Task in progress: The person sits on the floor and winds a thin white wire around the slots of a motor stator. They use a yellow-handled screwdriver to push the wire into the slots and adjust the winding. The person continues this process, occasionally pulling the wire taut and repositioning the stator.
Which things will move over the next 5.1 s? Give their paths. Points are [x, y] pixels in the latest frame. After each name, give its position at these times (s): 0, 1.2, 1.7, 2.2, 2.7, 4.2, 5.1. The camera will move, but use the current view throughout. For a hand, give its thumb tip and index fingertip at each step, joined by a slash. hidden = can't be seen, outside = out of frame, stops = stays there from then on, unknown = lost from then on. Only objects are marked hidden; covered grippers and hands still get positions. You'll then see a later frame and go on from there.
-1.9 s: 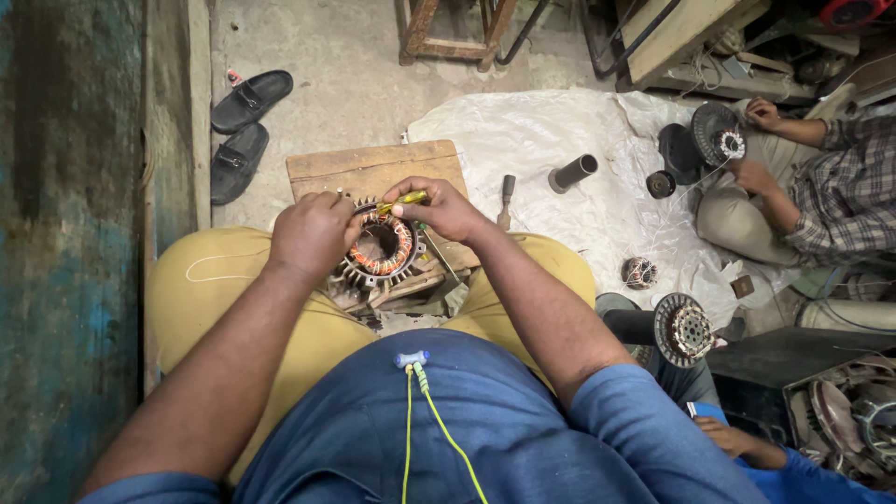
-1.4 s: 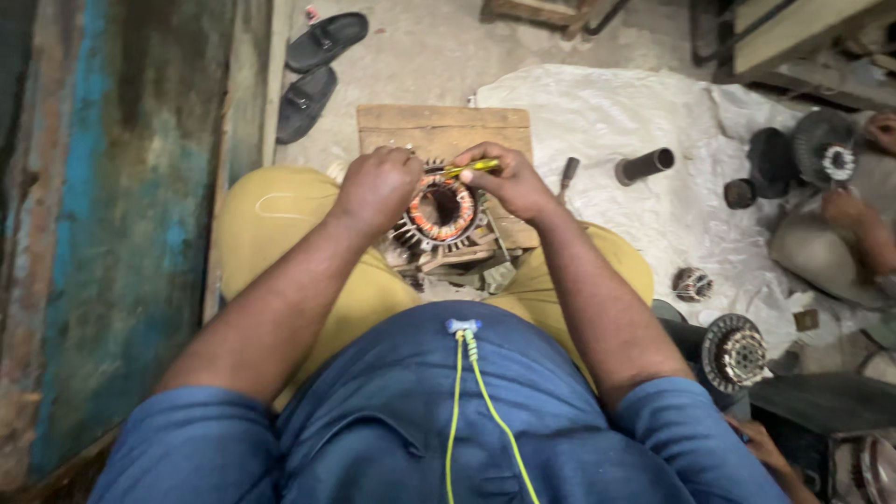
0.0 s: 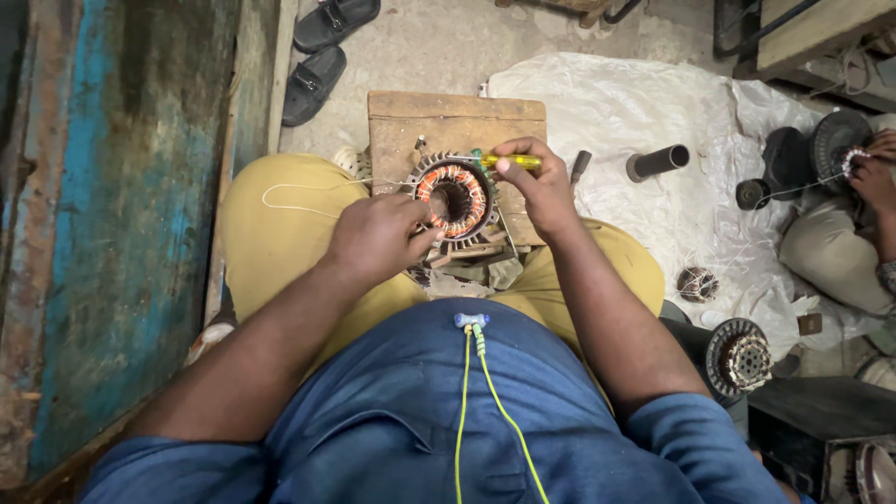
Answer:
yellow-handled screwdriver: [498, 161] [458, 190] [446, 197] stops
left hand: [438, 235]/[427, 216] [422, 223]/[414, 224] [431, 235]/[422, 225] stops
right hand: [500, 164]/[499, 153] [444, 197]/[457, 192] [445, 203]/[454, 204] [443, 204]/[450, 202] [444, 200]/[451, 198] stops

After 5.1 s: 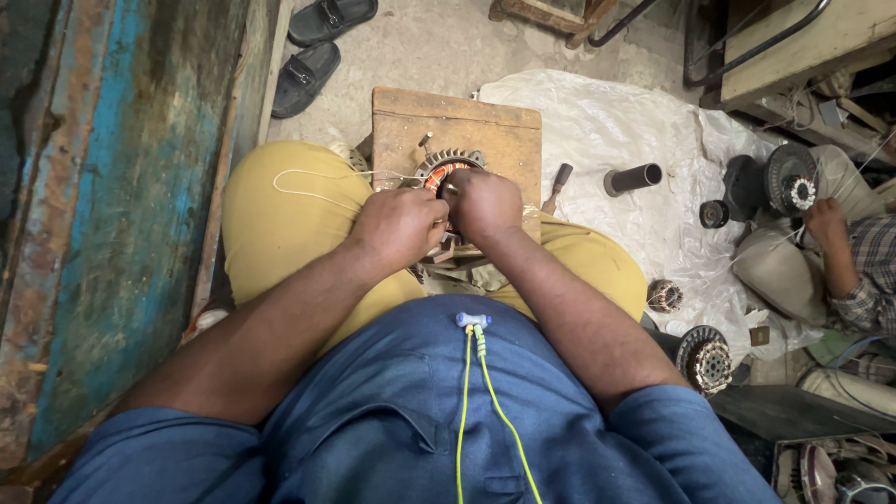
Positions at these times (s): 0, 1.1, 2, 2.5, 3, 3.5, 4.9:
yellow-handled screwdriver: [451, 189] [476, 146] [467, 143] [471, 148] [478, 150] stops
thin white wire: [335, 176] [337, 176] [337, 176] [336, 176] [336, 176] [336, 176] [315, 171]
left hand: [442, 225]/[434, 222] [442, 224]/[436, 221] [443, 225]/[437, 222] [443, 224]/[438, 222] [445, 225]/[437, 223] [444, 225]/[436, 223] [436, 182]/[424, 168]
right hand: [448, 192]/[456, 192] [493, 119]/[484, 137] [467, 110]/[481, 140] [478, 118]/[482, 146] [493, 124]/[486, 143] [494, 126]/[486, 143] [493, 135]/[485, 140]

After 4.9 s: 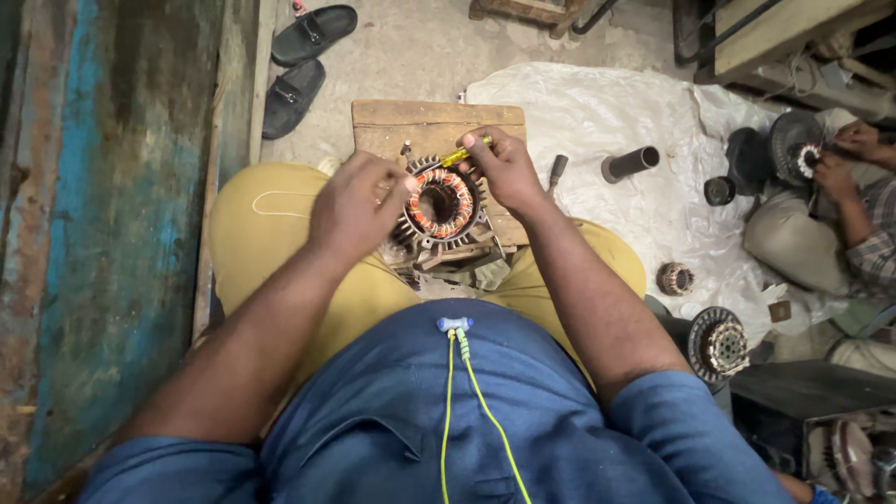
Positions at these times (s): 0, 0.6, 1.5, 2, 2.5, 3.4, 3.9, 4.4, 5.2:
yellow-handled screwdriver: [455, 157] [456, 157] [454, 162] [454, 160] [456, 160] [504, 187] [494, 200] hidden hidden
thin white wire: [290, 193] [289, 193] [290, 196] [289, 195] [295, 193] [304, 193] [295, 192] [294, 189] [317, 192]
left hand: [411, 191]/[398, 179] [414, 179]/[401, 176] [410, 190]/[428, 168] [411, 190]/[432, 166] [413, 185]/[429, 172] [413, 158]/[419, 149] [405, 151]/[413, 140] [418, 158]/[412, 144] [432, 165]/[430, 158]
right hand: [467, 139]/[461, 145] [463, 140]/[459, 148] [461, 142]/[454, 154] [461, 142]/[456, 152] [464, 138]/[460, 152] [512, 188]/[510, 182] [507, 172]/[514, 160] [417, 169]/[416, 165] [471, 181]/[459, 181]

